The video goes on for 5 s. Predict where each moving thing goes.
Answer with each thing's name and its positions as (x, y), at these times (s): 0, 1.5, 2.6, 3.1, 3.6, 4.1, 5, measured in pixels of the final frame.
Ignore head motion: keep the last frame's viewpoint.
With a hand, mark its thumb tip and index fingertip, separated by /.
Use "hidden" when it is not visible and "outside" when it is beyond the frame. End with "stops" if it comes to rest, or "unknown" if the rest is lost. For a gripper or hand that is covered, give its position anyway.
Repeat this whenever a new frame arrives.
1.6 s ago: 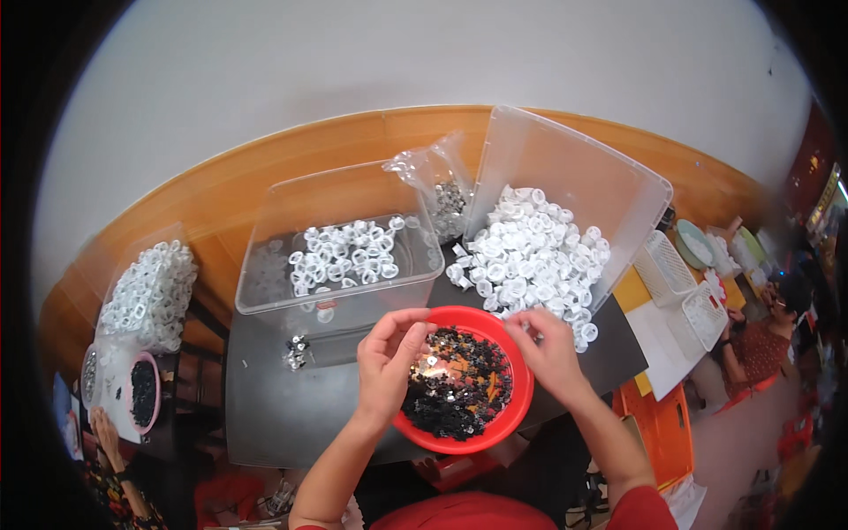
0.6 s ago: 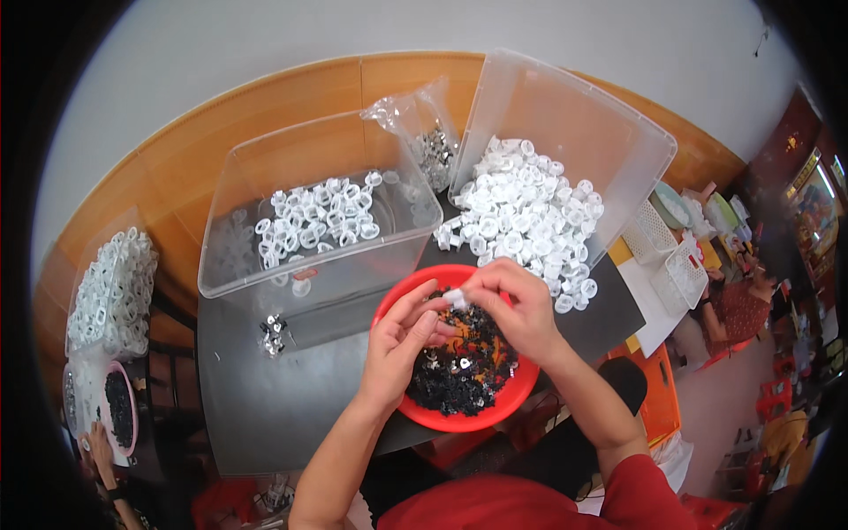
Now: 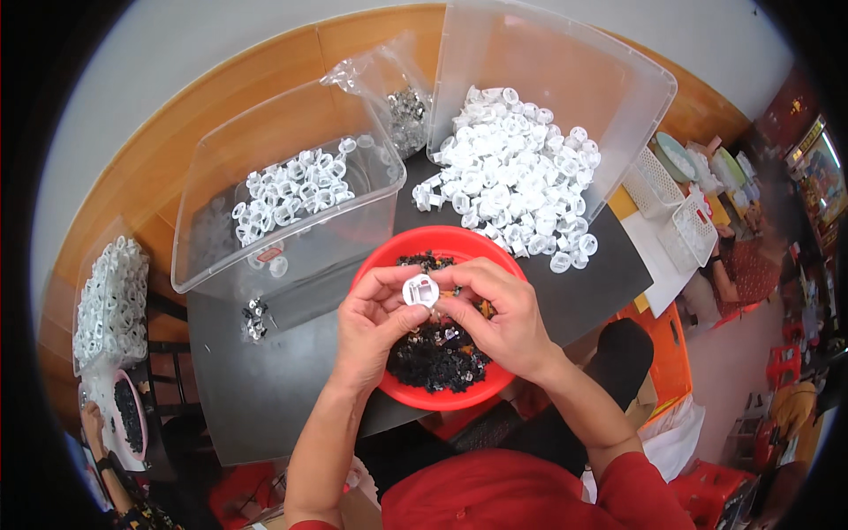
white round plastic socket: (420, 291) (410, 294) (406, 286) (410, 282) (395, 284) (376, 275) (381, 287)
left hand: (425, 307)/(415, 265) (399, 290)/(399, 280) (421, 306)/(403, 263) (412, 291)/(408, 257) (393, 290)/(399, 264) (366, 276)/(375, 252) (396, 282)/(398, 278)
right hand: (445, 303)/(441, 277) (418, 282)/(411, 286) (428, 296)/(431, 289) (425, 281)/(424, 275) (418, 285)/(419, 281) (419, 277)/(423, 273) (407, 268)/(410, 274)

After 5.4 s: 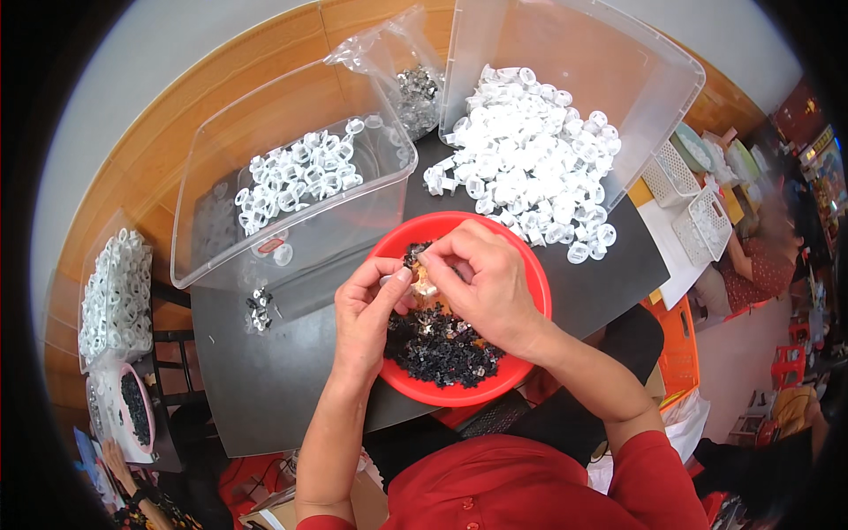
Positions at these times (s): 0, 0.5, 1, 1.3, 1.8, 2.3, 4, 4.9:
white round plastic socket: (388, 280) (394, 283) (398, 302) (400, 303) (401, 305) (401, 307) (398, 287) (420, 269)
left hand: (406, 273)/(412, 272) (407, 273)/(420, 273) (393, 263)/(404, 295) (392, 265)/(403, 296) (401, 269)/(414, 296) (399, 275)/(404, 301) (414, 282)/(421, 289) (410, 272)/(424, 247)
right hand: (432, 264)/(439, 262) (433, 271)/(429, 261) (428, 273)/(429, 267) (431, 271)/(429, 265) (425, 276)/(433, 275) (425, 276)/(413, 279) (443, 280)/(443, 272) (434, 281)/(445, 271)

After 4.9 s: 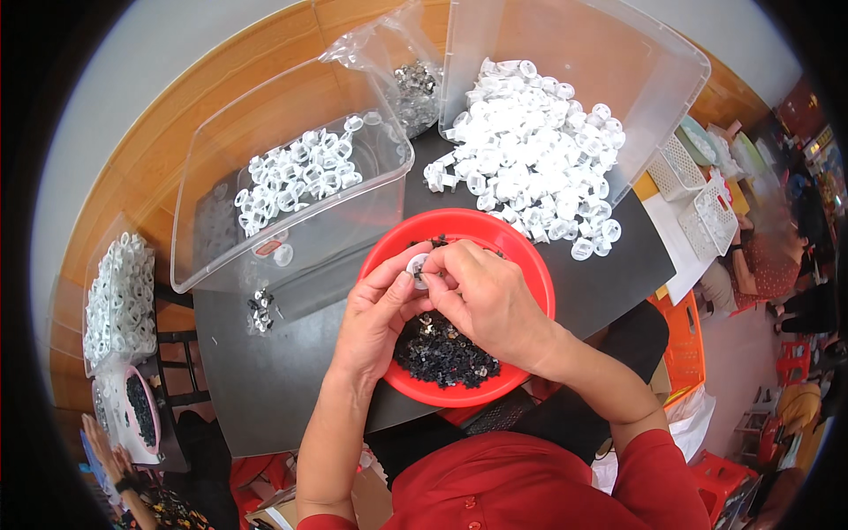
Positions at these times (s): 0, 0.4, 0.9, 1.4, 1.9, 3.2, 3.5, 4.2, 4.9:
white round plastic socket: (419, 269) (408, 272) (385, 269) (373, 264) (411, 277) hidden hidden hidden hidden
white round plastic socket: (611, 231) (611, 231) (611, 231) (611, 231) (611, 231) (611, 231) (611, 231) (593, 226) (386, 228)
left hand: (408, 272)/(422, 246) (400, 276)/(413, 249) (372, 273)/(387, 248) (368, 268)/(375, 241) (411, 284)/(415, 251) unknown
right hand: (433, 281)/(443, 271) (424, 286)/(430, 275) (401, 286)/(410, 274) (386, 284)/(390, 271) (428, 294)/(425, 284) (595, 299)/(606, 283) (599, 298)/(611, 284) (604, 228)/(602, 227) (478, 247)/(478, 237)

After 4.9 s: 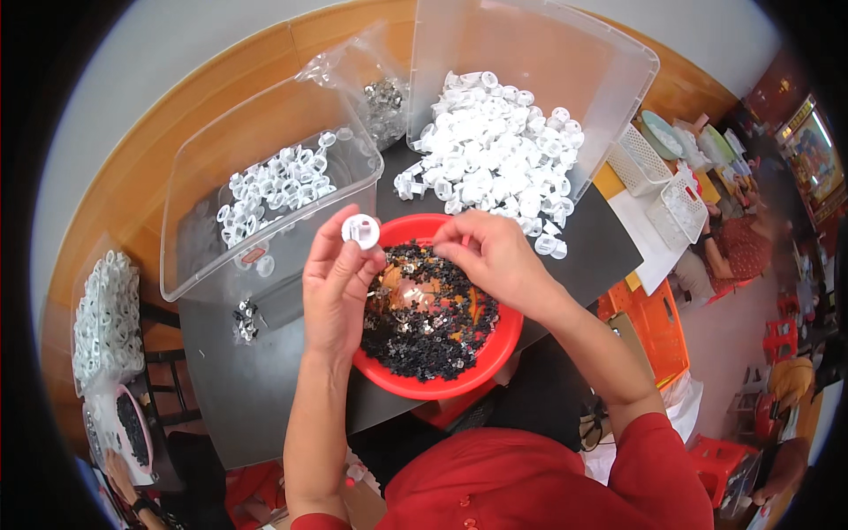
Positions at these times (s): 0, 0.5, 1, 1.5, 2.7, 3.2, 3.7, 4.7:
white round plastic socket: (360, 232) (365, 238) (406, 282) (396, 285) (418, 261) (409, 256) (408, 260) (379, 256)
small silver metal clip: hidden hidden (443, 272) (417, 262) (419, 259) (410, 255) (409, 261) hidden
left hand: (351, 240)/(352, 208) (350, 243)/(356, 210) (412, 270)/(416, 268) (407, 267)/(409, 272) (403, 262)/(412, 244) (394, 257)/(406, 247) (404, 264)/(408, 243) (371, 258)/(379, 230)
right hand: (446, 246)/(445, 237) (440, 318)/(439, 316) (445, 276)/(432, 269) (430, 265)/(420, 254) (433, 274)/(436, 263) (430, 278)/(422, 261) (422, 258)/(418, 254) (469, 257)/(465, 252)

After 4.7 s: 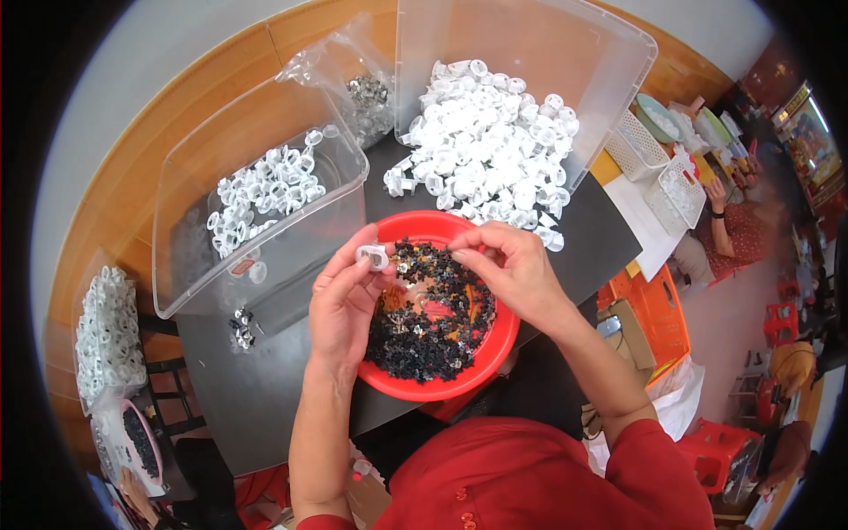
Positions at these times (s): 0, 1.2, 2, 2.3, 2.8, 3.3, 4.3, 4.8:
white round plastic socket: (372, 257) (377, 269) (391, 272) (388, 272) (392, 274) (407, 260) (391, 260) (330, 130)
left hand: (365, 260)/(372, 229) (385, 259)/(393, 258) (402, 264)/(407, 262) (401, 267)/(404, 265) (406, 270)/(408, 272) (391, 263)/(401, 241) (379, 255)/(389, 247) (349, 239)/(391, 228)
right hand: (465, 255)/(461, 249) (432, 280)/(430, 269) (415, 264)/(414, 258) (421, 256)/(417, 257) (428, 269)/(422, 264) (423, 260)/(427, 250) (399, 269)/(406, 259) (347, 127)/(357, 125)

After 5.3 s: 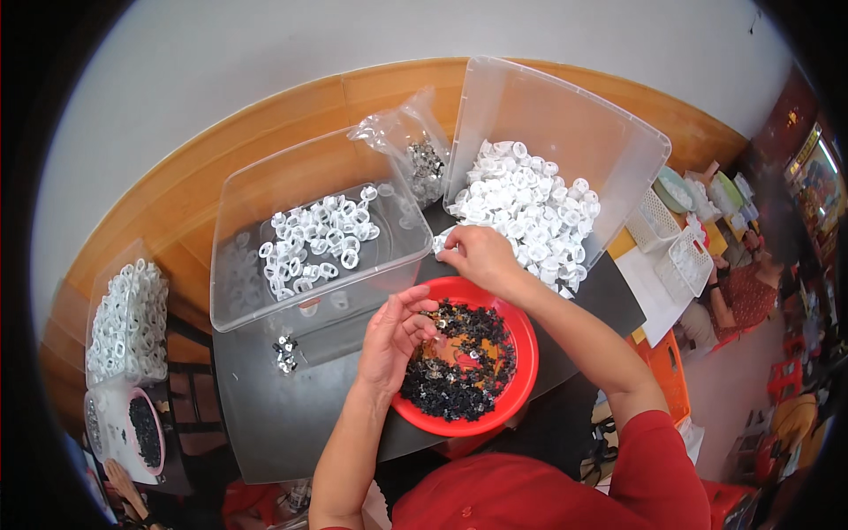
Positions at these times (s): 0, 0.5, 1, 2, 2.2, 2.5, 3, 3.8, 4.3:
white round plastic socket: (441, 244) (443, 276) (444, 313) (419, 288) (416, 284) (385, 276) (399, 279) hidden hidden
red bowl of small parts: (458, 356) (458, 356) (459, 356) (458, 355) (458, 353) (450, 352) (468, 343) stops
left hand: (388, 293)/(425, 291) (424, 304)/(429, 290) (443, 324)/(444, 294) (407, 294)/(413, 265) (404, 295)/(409, 266) (374, 282)/(380, 256) (382, 282)/(398, 268) (364, 273)/(384, 267) (369, 276)/(389, 267)
right hand: (445, 254)/(452, 246) (455, 288)/(460, 277) (516, 317)/(520, 308) (529, 297)/(523, 299) (531, 298)/(526, 301) (514, 297)/(511, 303) stops

